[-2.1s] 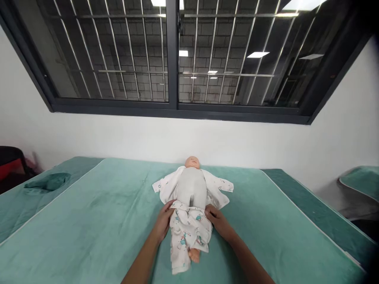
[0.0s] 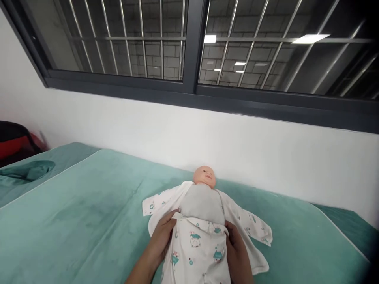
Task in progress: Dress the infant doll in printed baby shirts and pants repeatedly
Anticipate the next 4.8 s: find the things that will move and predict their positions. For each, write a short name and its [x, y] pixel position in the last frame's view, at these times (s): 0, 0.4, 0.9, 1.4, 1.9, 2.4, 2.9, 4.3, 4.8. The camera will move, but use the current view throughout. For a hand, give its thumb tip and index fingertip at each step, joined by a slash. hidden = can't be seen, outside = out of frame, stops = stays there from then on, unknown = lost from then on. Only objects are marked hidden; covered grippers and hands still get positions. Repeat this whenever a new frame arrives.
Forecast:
white printed baby pants: [198, 254] [199, 262] [198, 255] [200, 241] [203, 234] [204, 236] [201, 255] [203, 240] [203, 240]
left hand: [178, 219]/[182, 208] [179, 213]/[179, 204] [183, 199]/[183, 202] [190, 196]/[190, 197] [185, 183]/[184, 187] [188, 184]/[191, 182] [180, 206]/[184, 194] [183, 194]/[186, 198] [186, 193]/[188, 191]
right hand: [222, 230]/[220, 221] [223, 221]/[224, 215] [221, 208]/[220, 207] [215, 204]/[217, 207] [214, 187]/[216, 195] [213, 185]/[213, 186] [225, 210]/[223, 210] [218, 216]/[213, 209] [219, 216]/[215, 214]

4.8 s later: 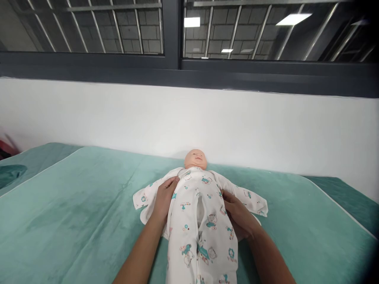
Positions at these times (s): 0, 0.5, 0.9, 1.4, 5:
left hand: [180, 179]/[183, 178] [176, 185]/[178, 188] [175, 203]/[179, 193] [180, 211]/[185, 192] [183, 199]/[186, 190]

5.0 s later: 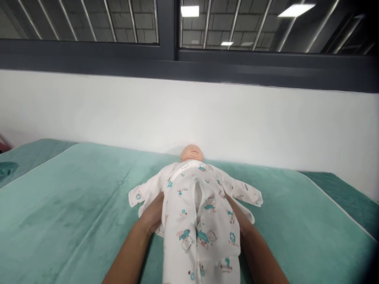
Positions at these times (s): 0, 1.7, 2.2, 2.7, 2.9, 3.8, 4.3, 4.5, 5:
white printed baby pants: [200, 221] [192, 226] [197, 227] [196, 226] [196, 226] [197, 226] [197, 230] [197, 239] [197, 250]
left hand: [180, 196]/[182, 186] [176, 194]/[179, 193] [180, 189]/[182, 182] [171, 179]/[173, 174] [185, 183]/[187, 171] [188, 183]/[191, 173] [186, 182]/[189, 172] [184, 190]/[187, 176] outside
right hand: [213, 197]/[204, 186] [209, 198]/[202, 195] [212, 192]/[209, 184] [213, 191]/[211, 182] [212, 192]/[208, 182] [208, 194]/[204, 184] [211, 188]/[211, 178] [218, 193]/[216, 183] outside

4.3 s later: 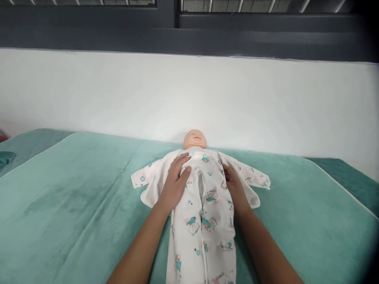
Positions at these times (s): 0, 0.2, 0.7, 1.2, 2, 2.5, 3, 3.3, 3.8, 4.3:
white printed baby pants: [201, 213] [202, 222] [203, 232] [208, 276] outside stops
white printed baby shirt: [242, 174] [242, 174] [242, 174] [242, 174] [242, 174] [242, 174] [234, 189] [234, 188] [194, 184] [196, 185]
left hand: [189, 167]/[193, 157] [188, 174]/[190, 161] outside/[176, 271] outside [176, 231]/[183, 215] unknown
right hand: [216, 173]/[215, 163] [223, 178]/[220, 168] outside/[234, 280] outside [233, 242]/[222, 219] [216, 219]/[209, 204] [242, 228]/[238, 219] [244, 203]/[248, 199] [231, 252]/[234, 254] [210, 165]/[213, 166]

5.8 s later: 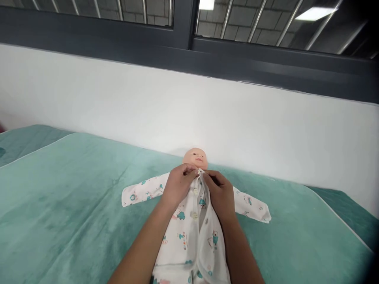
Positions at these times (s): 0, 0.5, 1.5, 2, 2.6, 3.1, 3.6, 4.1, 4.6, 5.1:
left hand: [198, 170]/[199, 174] [199, 170]/[198, 173] [195, 176]/[196, 169] [194, 176]/[192, 170] [198, 176]/[201, 174] [196, 175]/[198, 179] [196, 174]/[197, 176] [197, 173]/[194, 182] [200, 175]/[202, 179] [197, 172]/[197, 177]
right hand: [206, 174]/[202, 174] [204, 176]/[200, 175] [200, 181]/[202, 175] [200, 181]/[202, 177] [201, 180]/[204, 176] [205, 178]/[202, 172] [205, 178]/[202, 177] [207, 178]/[201, 178] [211, 180]/[200, 180] [209, 180]/[198, 181]

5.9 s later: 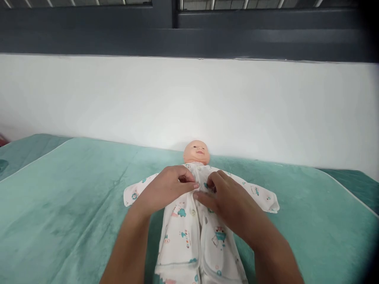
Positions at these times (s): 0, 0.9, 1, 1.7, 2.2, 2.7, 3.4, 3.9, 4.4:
left hand: [197, 183]/[195, 188] [200, 183]/[197, 187] [201, 185]/[199, 189] [203, 182]/[203, 186] [206, 185]/[203, 187] [200, 186]/[202, 189] [203, 179]/[203, 180] [201, 180]/[202, 181] [200, 187]/[201, 183]
right hand: [201, 194]/[213, 196] [207, 190]/[214, 199] [208, 193]/[222, 202] [206, 184]/[207, 196] [206, 189]/[207, 191] [203, 193]/[206, 191] [200, 183]/[206, 190] [204, 179]/[208, 190] [201, 178]/[209, 190]

